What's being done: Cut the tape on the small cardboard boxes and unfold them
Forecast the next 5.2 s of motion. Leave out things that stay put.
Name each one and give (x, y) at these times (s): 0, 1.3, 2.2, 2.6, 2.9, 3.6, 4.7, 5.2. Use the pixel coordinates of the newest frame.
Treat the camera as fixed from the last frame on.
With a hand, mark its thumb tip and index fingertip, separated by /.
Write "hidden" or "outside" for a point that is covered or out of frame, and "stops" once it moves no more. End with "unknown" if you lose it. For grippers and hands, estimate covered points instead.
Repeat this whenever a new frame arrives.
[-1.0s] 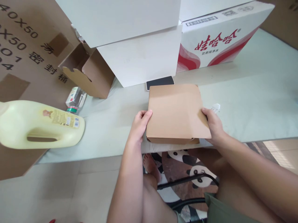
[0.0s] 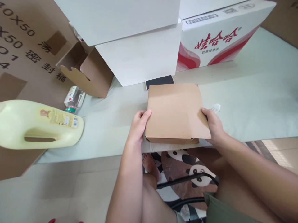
small brown cardboard box: (174, 113) (152, 103) (158, 103) (158, 104) (158, 103) (158, 103) (160, 104) (162, 103)
white utility knife: (216, 108) (199, 120) (188, 126) (190, 131) (188, 132) (190, 124) stops
left hand: (152, 109)/(150, 114) (132, 106)/(125, 106) (144, 111)/(147, 106) (143, 110)/(147, 106) (144, 110)/(147, 106) (144, 110)/(147, 106) (146, 111)/(149, 107) (147, 110)/(150, 107)
right hand: (200, 109)/(198, 114) (196, 118)/(193, 118) (179, 129)/(178, 126) (182, 130)/(179, 129) (180, 135)/(182, 134) (184, 127)/(183, 126) stops

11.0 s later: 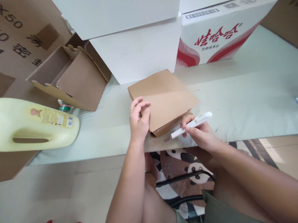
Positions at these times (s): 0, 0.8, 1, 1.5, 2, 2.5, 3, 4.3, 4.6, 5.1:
white utility knife: (189, 126) (189, 126) (189, 127) (187, 127) (182, 132) (183, 131) (183, 132) (184, 128) (190, 128) (206, 122)
right hand: (183, 127)/(183, 129) (183, 127)/(182, 129) (182, 128)/(182, 129) (179, 130)/(181, 131) (175, 134)/(176, 136) (176, 134)/(177, 135) (175, 134)/(176, 136) (176, 131)/(175, 130) (180, 130)/(176, 129) (200, 122)/(192, 120)

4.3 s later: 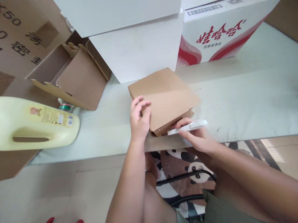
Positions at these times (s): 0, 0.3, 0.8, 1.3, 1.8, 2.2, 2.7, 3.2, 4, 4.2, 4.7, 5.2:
small brown cardboard box: (163, 100) (163, 100) (164, 101) (166, 100) (165, 100) (165, 100) (162, 100) (165, 104) (173, 114) (174, 114) (168, 116) (172, 110)
white utility knife: (186, 128) (191, 128) (208, 121) (207, 115) (241, 99) (270, 98) (215, 107) (216, 103) (210, 126) (211, 124) (201, 131) (213, 114)
left hand: (147, 109)/(151, 105) (147, 109)/(151, 105) (148, 109)/(152, 105) (149, 108)/(153, 104) (149, 108)/(153, 104) (149, 108)/(153, 104) (145, 112)/(144, 108) unknown
right hand: (177, 130)/(176, 130) (181, 129)/(177, 129) (202, 121)/(194, 120) (201, 114)/(194, 117) (234, 92)/(226, 99) (252, 92)/(249, 97) (218, 113)/(207, 107) (217, 120)/(211, 113) (217, 138)/(199, 133) (218, 136)/(199, 134) (208, 140)/(198, 146) (216, 123)/(205, 122)

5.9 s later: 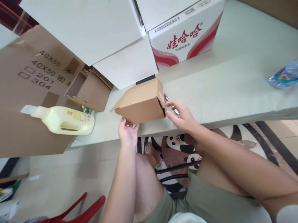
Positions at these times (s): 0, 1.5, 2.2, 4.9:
small brown cardboard box: (141, 102) (138, 110) (139, 112) (158, 141)
white utility knife: (171, 105) (165, 118) (162, 127) (171, 92)
left hand: (125, 118)/(125, 121) (117, 124)/(119, 124) (119, 124)/(120, 124) unknown
right hand: (167, 112)/(163, 107) (167, 121)/(163, 121) (165, 129)/(162, 133) (169, 115)/(169, 113)

